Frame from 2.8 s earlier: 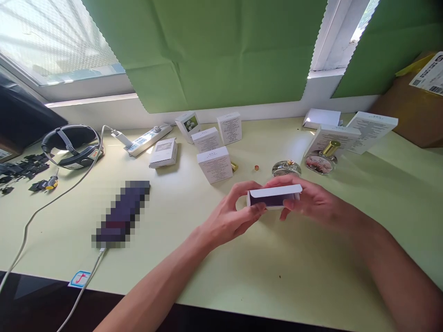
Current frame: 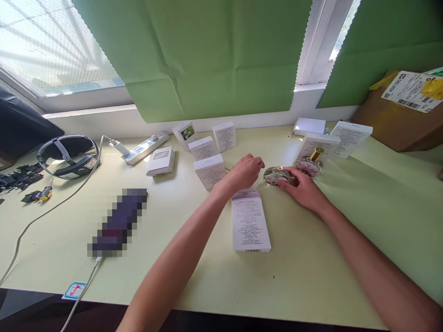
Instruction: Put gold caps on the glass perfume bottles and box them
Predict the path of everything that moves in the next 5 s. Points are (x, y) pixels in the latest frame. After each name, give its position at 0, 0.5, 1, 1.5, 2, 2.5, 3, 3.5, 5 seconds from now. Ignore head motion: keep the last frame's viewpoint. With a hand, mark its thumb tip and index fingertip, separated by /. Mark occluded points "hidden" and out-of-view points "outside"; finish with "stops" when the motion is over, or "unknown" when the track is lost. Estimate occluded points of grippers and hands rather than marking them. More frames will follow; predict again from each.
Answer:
left hand: (259, 165)/(264, 170) (274, 160)/(275, 161) (286, 166)/(288, 165) (285, 165)/(284, 167) (284, 164)/(284, 169) (284, 168)/(291, 171) (280, 164)/(287, 164) (285, 165)/(286, 167) (272, 151)/(272, 148)

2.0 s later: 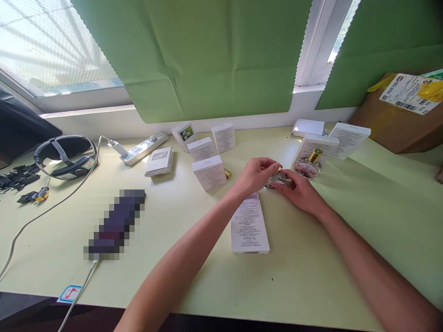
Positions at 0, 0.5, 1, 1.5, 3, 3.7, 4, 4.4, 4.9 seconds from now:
white perfume box: (249, 226) (249, 226) (249, 226) (249, 226) (249, 226) (249, 226) (249, 226) (248, 225) (254, 203)
round clear glass perfume bottle: (278, 180) (277, 180) (276, 180) (276, 181) (274, 178) (266, 167) (262, 165) stops
pink perfume bottle with gold cap: (309, 166) (309, 166) (309, 166) (309, 166) (309, 166) (310, 166) (310, 162) (293, 168) (291, 174)
small gold sprayer cap: (280, 168) (278, 169) (277, 170) hidden (275, 169) (266, 157) (263, 154) stops
left hand: (282, 165)/(283, 170) (282, 169)/(290, 172) (279, 164)/(286, 165) (284, 166)/(285, 168) (271, 152)/(271, 149) (264, 170)/(261, 164) (257, 161)/(251, 157) (247, 210)/(245, 200) (251, 189)/(249, 186)
right hand: (274, 184)/(273, 176) (274, 184)/(272, 175) (274, 184)/(273, 176) (274, 184)/(273, 177) (273, 183)/(271, 174) (302, 171)/(308, 159) (308, 164)/(309, 156) (292, 171)/(289, 165) (291, 183)/(284, 170)

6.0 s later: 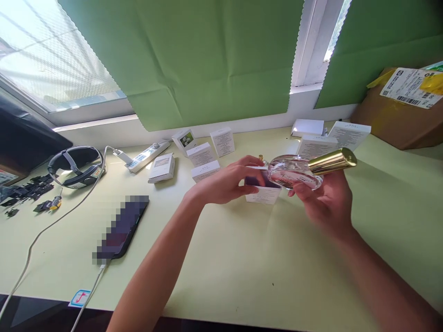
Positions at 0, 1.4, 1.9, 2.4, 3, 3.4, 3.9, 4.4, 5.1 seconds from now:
pink perfume bottle with gold cap: (300, 172) (279, 173) (271, 175) (267, 177) (263, 183) (261, 184) hidden hidden (257, 184)
left hand: (258, 189)/(268, 187) (258, 188)/(271, 171) (256, 189)/(276, 167) (260, 184)/(273, 164) (260, 182)/(275, 164) (257, 181)/(270, 160) (271, 185)/(277, 165) (270, 187)/(277, 167) (255, 174)/(269, 163)
right hand: (292, 185)/(297, 169) (285, 183)/(287, 163) (279, 186)/(278, 167) (276, 187)/(275, 168) (280, 181)/(273, 182) (291, 173)/(284, 169) (283, 180)/(276, 172) (281, 182)/(275, 170) (287, 181)/(282, 180)

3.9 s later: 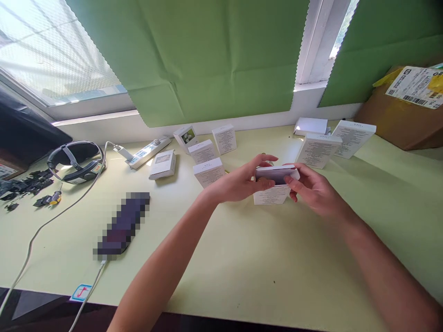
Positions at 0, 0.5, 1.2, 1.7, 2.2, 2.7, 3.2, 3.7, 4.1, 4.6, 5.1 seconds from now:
pink perfume bottle with gold cap: hidden hidden (262, 183) (261, 184) (263, 183) (268, 188) (271, 190) (273, 190) (269, 190) (271, 190) (272, 193)
left hand: (275, 183)/(280, 163) (274, 185)/(281, 165) (259, 171)/(273, 161) (253, 175)/(276, 158) (256, 174)/(278, 158) (260, 180)/(278, 162) (261, 184)/(281, 164) (262, 188)/(277, 161) (263, 170)/(274, 156) (266, 185)/(277, 158) (268, 181)/(277, 160)
right hand: (287, 178)/(279, 171) (285, 181)/(278, 168) (291, 180)/(286, 178) (272, 174)/(265, 183) (277, 171)/(273, 178) (280, 181)/(283, 178) (289, 192)/(283, 177) (298, 177)/(291, 170) (293, 179)/(284, 170) (288, 184)/(276, 172) (292, 181)/(276, 174)

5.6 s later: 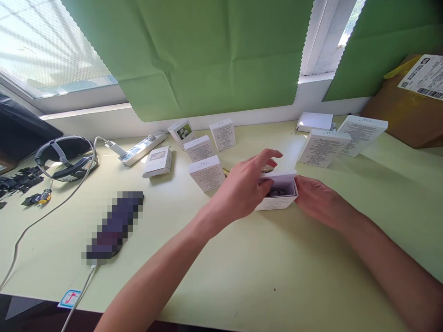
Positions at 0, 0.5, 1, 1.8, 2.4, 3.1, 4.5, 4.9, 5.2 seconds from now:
left hand: (268, 182)/(284, 160) (271, 189)/(284, 161) (260, 184)/(277, 161) (266, 172)/(273, 160) (269, 191)/(283, 171) (268, 194)/(287, 162) (271, 200)/(288, 166) (274, 202)/(290, 162) (271, 198)/(285, 157)
right hand: (296, 178)/(278, 180) (290, 186)/(276, 176) (290, 184)/(285, 171) (295, 167)/(288, 167) (289, 190)/(276, 177) (287, 191)/(280, 186) (292, 193)/(284, 182) (289, 188)/(282, 174) (289, 178)/(279, 174)

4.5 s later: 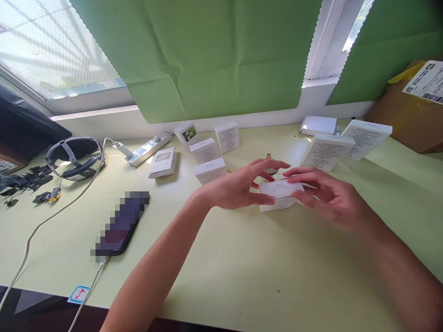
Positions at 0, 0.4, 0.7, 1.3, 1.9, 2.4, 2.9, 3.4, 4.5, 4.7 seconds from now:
white perfume box: (279, 196) (280, 194) (279, 193) (281, 193) (285, 204) (276, 190) (270, 193) (269, 177) (230, 147) (231, 147)
left hand: (276, 202)/(293, 169) (279, 204)/(295, 165) (277, 200)/(290, 161) (281, 196)/(292, 168) (286, 218)/(290, 177) (264, 189)/(292, 161) (258, 193)/(285, 169) (259, 171)/(285, 146) (223, 144)/(233, 132) (224, 144)/(233, 132)
right hand: (297, 195)/(289, 185) (294, 190)/(287, 177) (294, 181)/(284, 177) (294, 185)/(284, 177) (293, 196)/(279, 189) (285, 203)/(273, 184) (284, 202)/(272, 184) (283, 195)/(274, 173) (287, 195)/(278, 194) (299, 189)/(287, 187)

